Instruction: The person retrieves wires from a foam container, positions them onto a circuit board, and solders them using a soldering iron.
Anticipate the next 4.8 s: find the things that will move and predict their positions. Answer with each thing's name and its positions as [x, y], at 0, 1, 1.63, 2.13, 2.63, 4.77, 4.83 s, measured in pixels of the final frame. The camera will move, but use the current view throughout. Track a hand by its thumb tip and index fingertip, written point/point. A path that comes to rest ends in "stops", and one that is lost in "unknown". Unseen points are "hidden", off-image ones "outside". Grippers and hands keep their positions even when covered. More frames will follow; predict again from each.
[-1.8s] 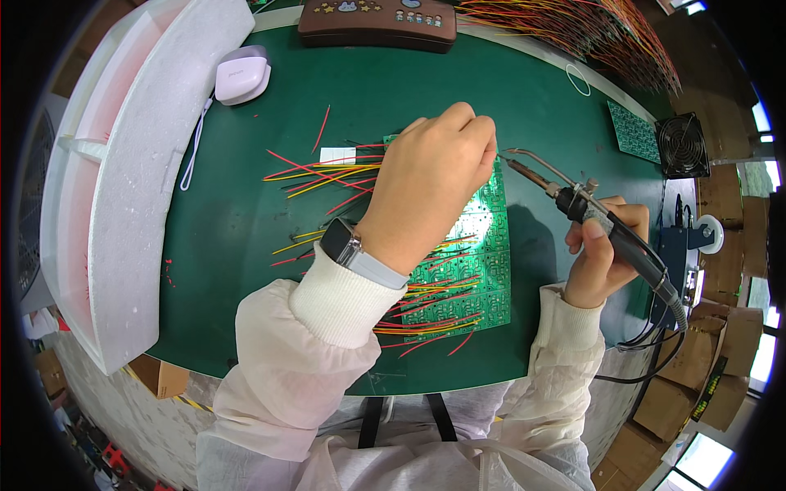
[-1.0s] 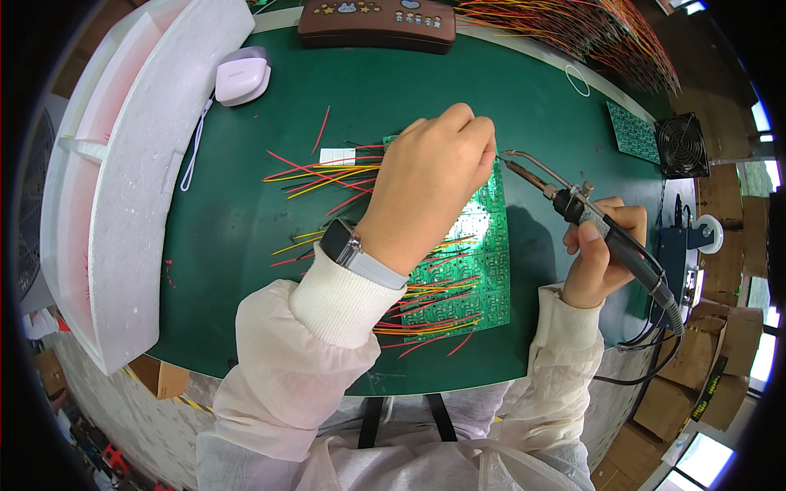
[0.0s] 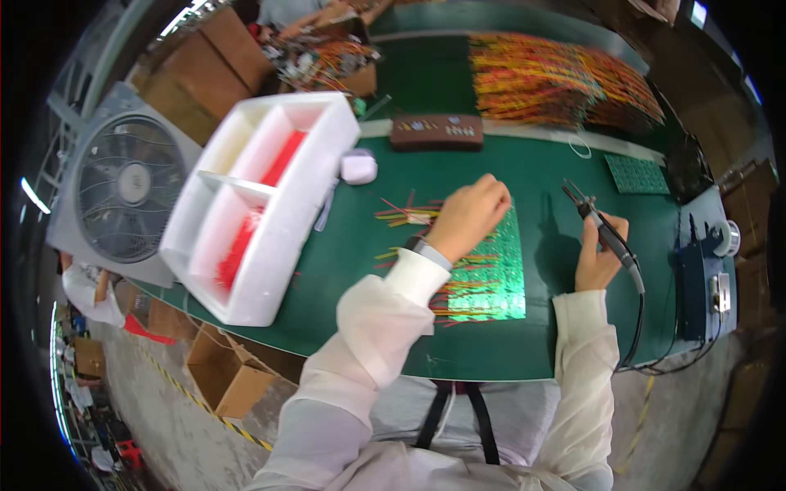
soldering iron with solder feed tube: [597, 220] [600, 227] [561, 220] [561, 226] hidden [589, 220] [592, 227]
left hand: [505, 205]/[500, 201] [231, 200]/[229, 197] [236, 135]/[233, 133] [260, 143]/[257, 145] [260, 140]/[258, 139] [497, 207]/[497, 202] [502, 211]/[504, 206]
right hand: [591, 219]/[597, 218] [593, 219]/[597, 221] [552, 214]/[564, 209] [552, 220]/[564, 218] unknown

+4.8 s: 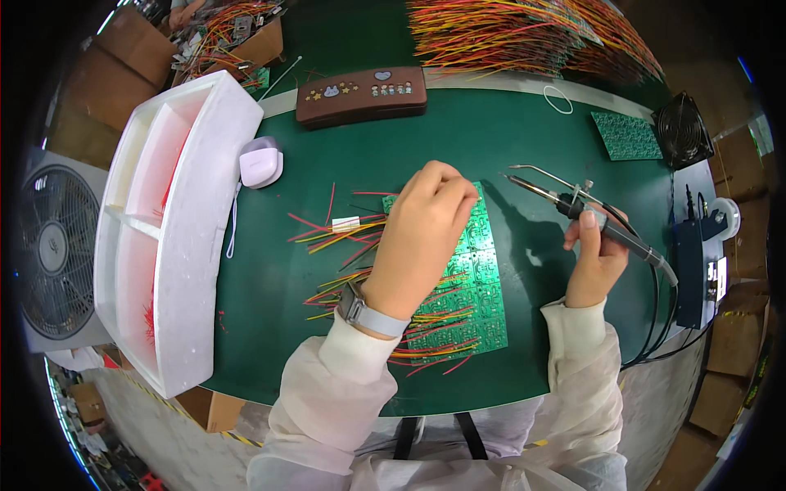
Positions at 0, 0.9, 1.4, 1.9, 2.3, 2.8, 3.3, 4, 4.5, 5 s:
soldering iron with solder feed tube: [587, 215] [577, 236] [577, 236] [575, 237] [572, 244] [568, 246] stops
right hand: [584, 211]/[589, 207] [578, 231]/[583, 231] [578, 230]/[582, 230] [574, 234]/[579, 233] [564, 252]/[578, 235] [559, 260]/[574, 234] [553, 268]/[571, 243] [555, 263]/[573, 241] stops

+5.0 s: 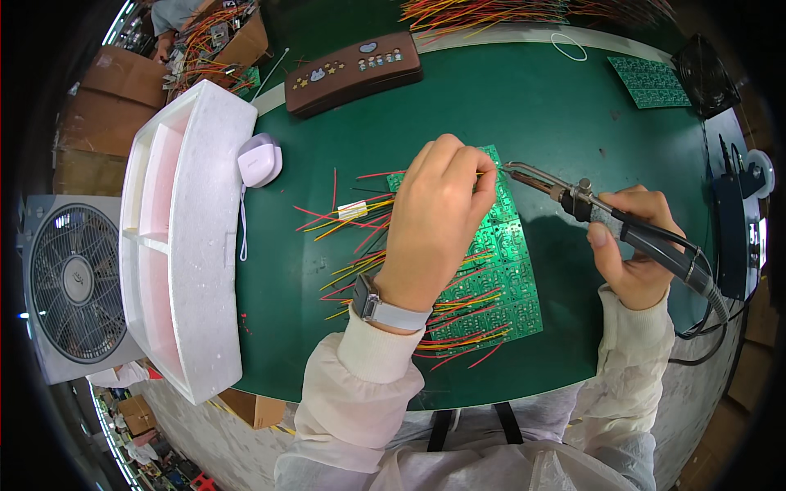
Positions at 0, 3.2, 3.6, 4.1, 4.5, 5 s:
soldering iron with solder feed tube: [601, 215] [628, 195] [637, 161] [642, 169] [644, 168] [644, 194]
left hand: [482, 176]/[480, 170] [481, 175]/[481, 168] [481, 172]/[476, 165] [252, 269]/[248, 266] [163, 256]/[159, 251] [172, 237]/[172, 241]
right hand: [590, 228]/[609, 200] [619, 205]/[632, 186] [637, 159]/[632, 149] [640, 163]/[635, 139] [633, 162]/[639, 137] [611, 177]/[630, 156]

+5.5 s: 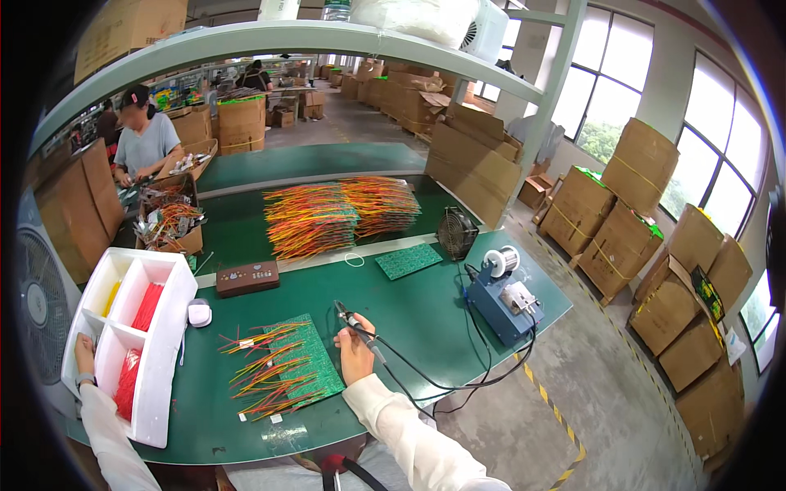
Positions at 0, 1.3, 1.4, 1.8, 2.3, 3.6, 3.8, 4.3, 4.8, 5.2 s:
soldering iron with solder feed tube: [356, 327] [338, 337] [341, 337] [340, 340] [327, 342] [366, 317] [360, 320] [372, 317] [367, 334] [366, 333]
thin black wire: hidden hidden hidden hidden hidden [293, 332] [292, 333] [294, 342] [299, 352] [298, 350]
left hand: [84, 344]/[85, 345] [73, 337]/[75, 338] [78, 339]/[80, 341] [74, 339]/[77, 343] [62, 320]/[61, 318] [296, 334]/[294, 330] [296, 335]/[294, 331] [299, 341]/[297, 337] [301, 352]/[301, 346] [300, 352]/[300, 345]
right hand: [342, 331]/[354, 317] [327, 342]/[337, 326] [327, 342]/[337, 327] [326, 342]/[335, 326] [318, 343]/[326, 328] [362, 318]/[364, 310] [358, 321]/[359, 313] [374, 316]/[371, 310] [366, 335]/[367, 327] [363, 335]/[364, 327]

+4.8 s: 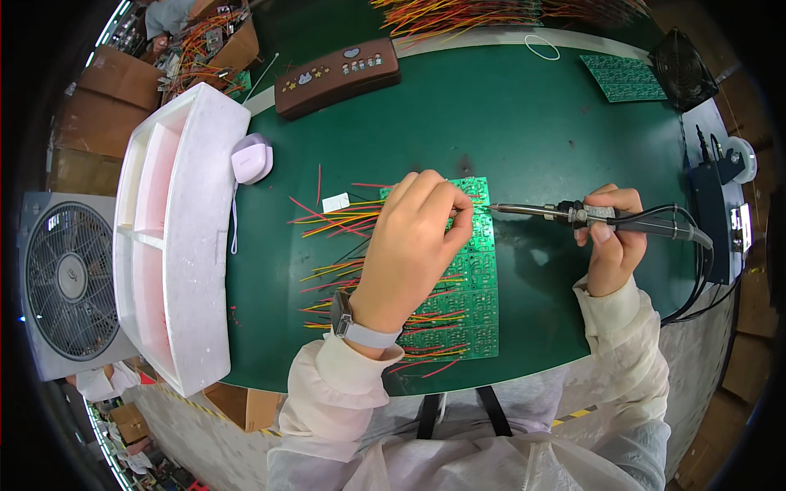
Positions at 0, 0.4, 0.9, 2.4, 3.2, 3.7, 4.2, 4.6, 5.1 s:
soldering iron with solder feed tube: [594, 216] [592, 213] [588, 213] [578, 213] [576, 217] [576, 217] [576, 218] [614, 211] [610, 202]
right hand: [595, 222]/[593, 198] [590, 219]/[588, 195] [588, 219]/[587, 195] [567, 219]/[582, 198] [562, 223]/[578, 204] [563, 224]/[577, 204] [562, 224]/[579, 204] [611, 216]/[615, 198] [609, 207]/[611, 181]

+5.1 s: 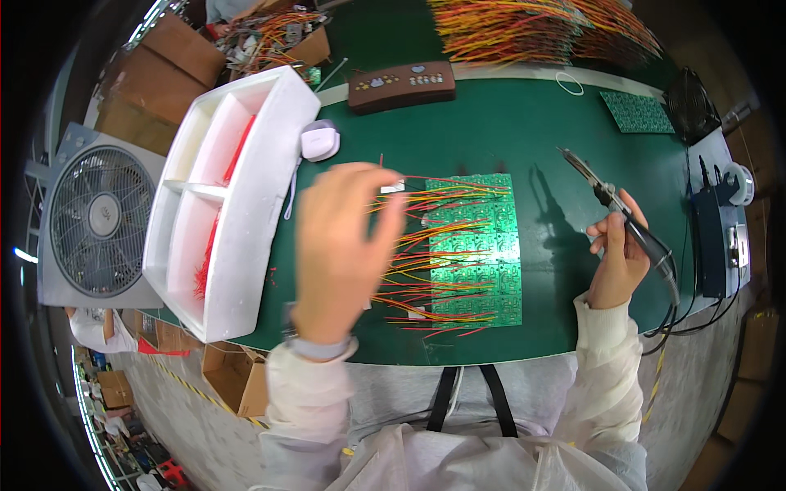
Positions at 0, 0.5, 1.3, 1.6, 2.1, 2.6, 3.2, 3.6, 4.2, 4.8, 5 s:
soldering iron with solder feed tube: [617, 209] [623, 221] [609, 233] [599, 233] [600, 234] [590, 251] [585, 249] [582, 248] [583, 237] [581, 238] [592, 238]
thin black wire: hidden hidden [201, 219] [474, 206] [483, 204] [479, 210] [482, 211] [480, 210] [485, 208] hidden hidden
left hand: [387, 197]/[381, 184] [160, 213]/[158, 211] [201, 238]/[200, 229] [468, 217]/[476, 200] [488, 209]/[489, 200] stops
right hand: [615, 211]/[618, 192] [619, 222]/[620, 201] [604, 236]/[607, 222] [597, 235]/[602, 219] [598, 238]/[607, 222] [580, 253]/[604, 241] unknown

